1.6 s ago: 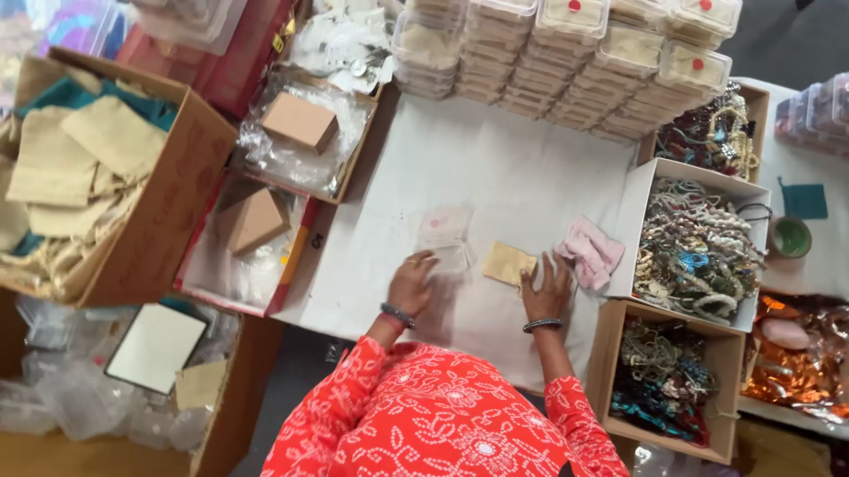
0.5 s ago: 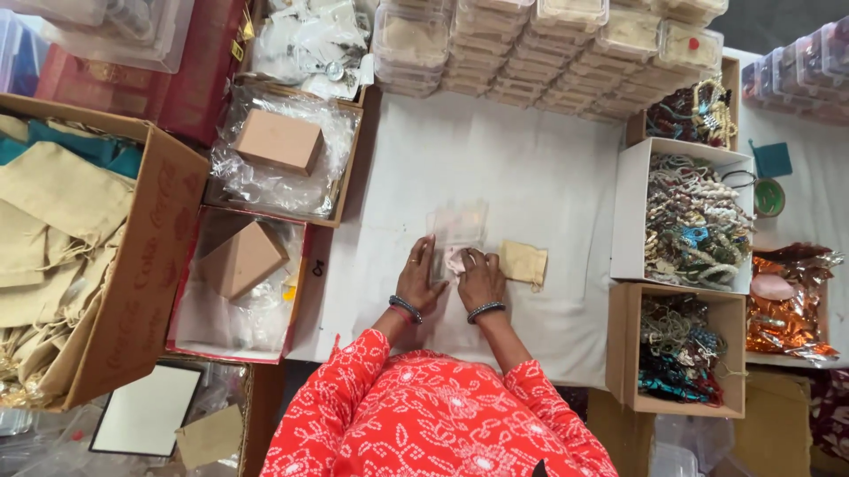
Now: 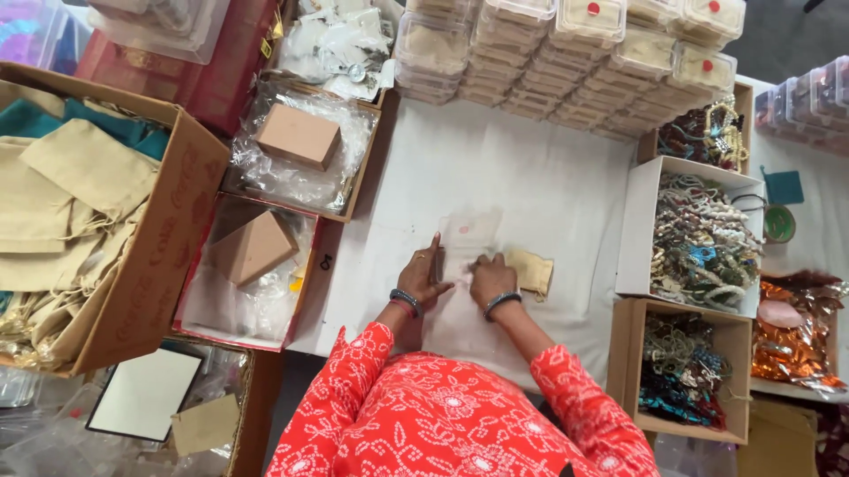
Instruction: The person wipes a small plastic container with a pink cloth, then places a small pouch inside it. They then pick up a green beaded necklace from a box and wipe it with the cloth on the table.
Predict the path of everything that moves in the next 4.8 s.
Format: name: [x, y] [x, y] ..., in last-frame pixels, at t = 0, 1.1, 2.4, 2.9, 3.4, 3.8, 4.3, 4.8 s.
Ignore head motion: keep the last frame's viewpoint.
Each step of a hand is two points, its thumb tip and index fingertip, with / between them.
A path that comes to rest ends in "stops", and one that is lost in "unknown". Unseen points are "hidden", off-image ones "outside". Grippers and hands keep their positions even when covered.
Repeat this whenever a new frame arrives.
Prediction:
small clear plastic container with red dot: [467, 248] [451, 234] [458, 240] [442, 259] [473, 253] [429, 248] [422, 238] [474, 271]
pink cloth: [471, 269] [446, 229] [440, 270] [432, 298] [462, 270] [477, 293] [454, 291] [483, 274]
left hand: [451, 288]/[435, 231] [445, 291]/[439, 243] [435, 291]/[434, 241] [435, 255]/[426, 238] [464, 260]/[467, 259] [397, 227]/[413, 220] [408, 242]/[436, 234] [456, 249]/[470, 246]
right hand: [479, 279]/[472, 272] [447, 242]/[447, 227] [441, 279]/[436, 263] [443, 314]/[427, 299] [454, 292]/[458, 264] [501, 286]/[488, 277] [458, 307]/[454, 281] [506, 269]/[497, 251]

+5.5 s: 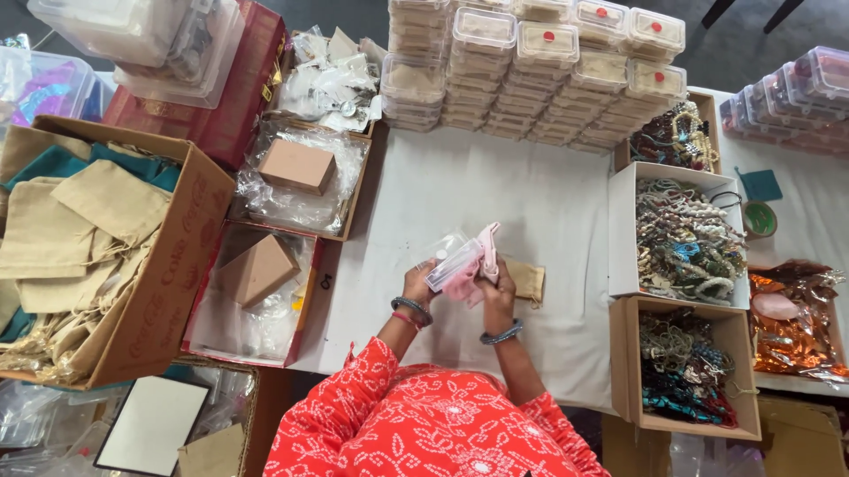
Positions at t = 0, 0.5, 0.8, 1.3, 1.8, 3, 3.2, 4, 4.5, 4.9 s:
pink cloth: [472, 269] [445, 285] [487, 288] [442, 332] [510, 273] [453, 275] [476, 251] [477, 249] [472, 254] [491, 267]
left hand: [433, 256]/[443, 260] [460, 300]/[468, 285] [438, 265]/[440, 262] [440, 253]/[440, 248] [449, 302]/[451, 262] [442, 306]/[435, 263] [452, 285]/[449, 246] [455, 270]/[452, 247] [451, 272]/[451, 252] [450, 273]/[444, 257]
right hand: [478, 278]/[482, 251] [448, 312]/[429, 300] [504, 287]/[504, 270] [447, 316]/[440, 307] [522, 270]/[525, 257] [447, 301]/[441, 278] [480, 256]/[481, 237] [480, 263]/[480, 243] [482, 275]/[467, 253] [495, 265]/[490, 240]

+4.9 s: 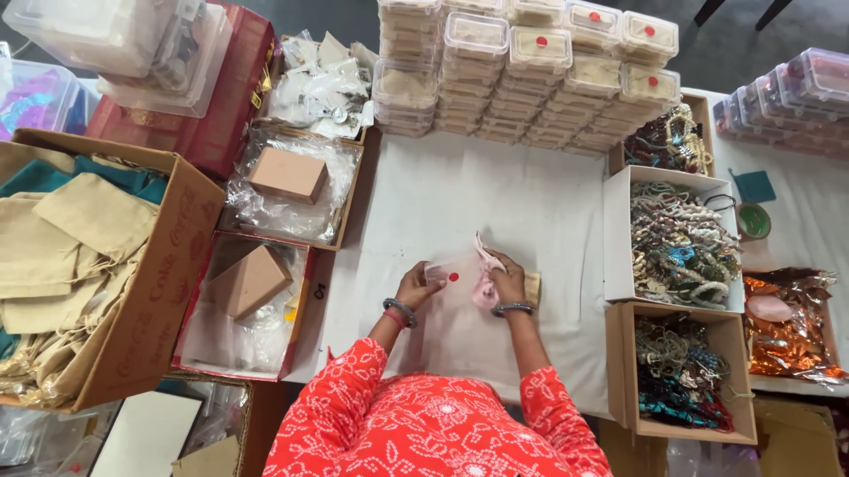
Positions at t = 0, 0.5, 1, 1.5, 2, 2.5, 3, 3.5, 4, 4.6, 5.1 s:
small clear plastic container with red dot: [450, 276] [449, 274] [445, 269] [461, 272] [466, 282] [474, 293] [479, 298] [473, 270] [469, 268] stops
pink cloth: [486, 276] [470, 305] [458, 311] [443, 328] [596, 297] stops
small folded beige pouch: [529, 286] [529, 286] [529, 286] [529, 286] [529, 286] [529, 286] [529, 286] [529, 286] [516, 278] [481, 279] [468, 282]
left hand: [445, 282]/[438, 266] [439, 272]/[431, 267] [428, 265]/[438, 263] [442, 266]/[456, 269] [448, 267]/[455, 268] [460, 292]/[445, 260] [462, 320]/[463, 267] [452, 299]/[459, 266] [453, 304]/[449, 259] stops
right hand: [490, 274]/[485, 249] [476, 291]/[480, 277] [468, 304]/[470, 288] [446, 327]/[440, 307] [526, 308]/[551, 273] [486, 307]/[491, 289] [518, 293]/[504, 292] [493, 267]/[489, 265] [523, 289]/[540, 285] [498, 285]/[505, 277] [485, 287]/[488, 284]

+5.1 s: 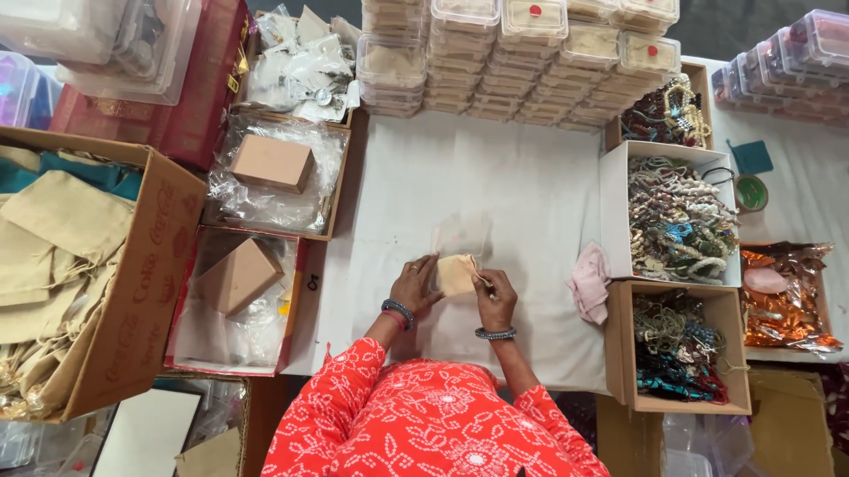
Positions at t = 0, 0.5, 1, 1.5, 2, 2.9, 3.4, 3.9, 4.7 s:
left hand: [439, 298]/[436, 253] [443, 297]/[432, 251] [455, 301]/[452, 260] [455, 300]/[449, 278] [450, 306]/[451, 272] stops
right hand: [476, 277]/[479, 274] [473, 280]/[479, 278] [470, 281]/[480, 285] [476, 280]/[477, 264] [476, 270]/[476, 257] [469, 261]/[470, 257] [472, 275]/[470, 269] [478, 301]/[479, 290] [467, 281]/[472, 264]

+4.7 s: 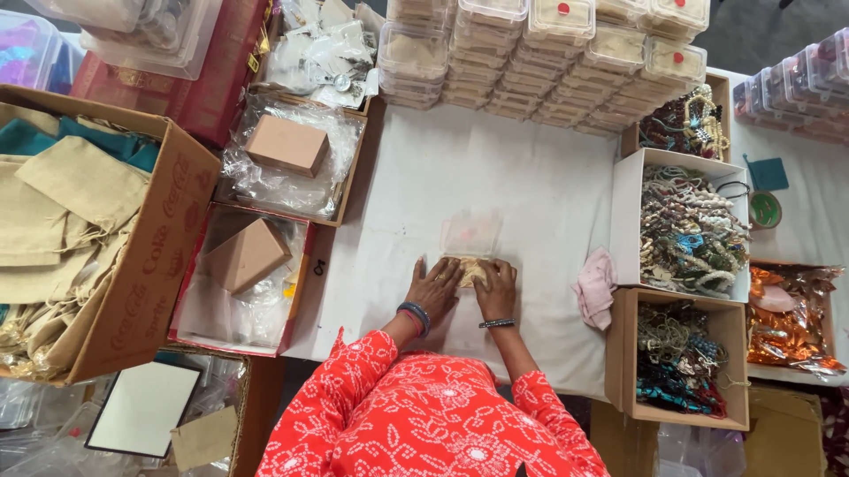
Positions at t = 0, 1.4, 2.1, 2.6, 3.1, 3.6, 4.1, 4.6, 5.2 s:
small clear plastic container with red dot: [468, 252] [468, 251] [483, 244] [494, 252] stops
small folded beige pouch: [468, 272] [465, 269] [479, 262] [490, 268] stops
left hand: [456, 301]/[462, 268] [453, 299]/[459, 273] [462, 281]/[473, 261] [457, 292]/[462, 263] [458, 294]/[456, 263] [450, 300]/[448, 273] stops
right hand: [474, 278]/[480, 261] [473, 280]/[474, 267] [491, 270]/[492, 257] [482, 280]/[489, 266] [527, 330]/[534, 317] [531, 321]/[533, 319] [536, 316]/[530, 309] stops

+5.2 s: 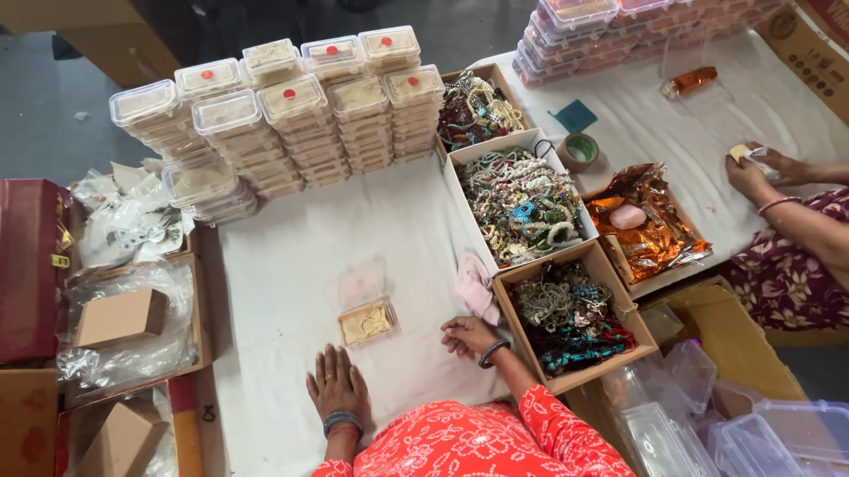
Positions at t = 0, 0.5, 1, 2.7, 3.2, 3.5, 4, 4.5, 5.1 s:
left hand: [353, 369]/[339, 346] [353, 368]/[340, 345] [356, 370]/[338, 347] outside outside outside outside outside [265, 383]/[242, 371]
right hand: [449, 329]/[443, 330] [449, 329]/[443, 329] [449, 328]/[443, 329] [489, 302]/[476, 303] unknown

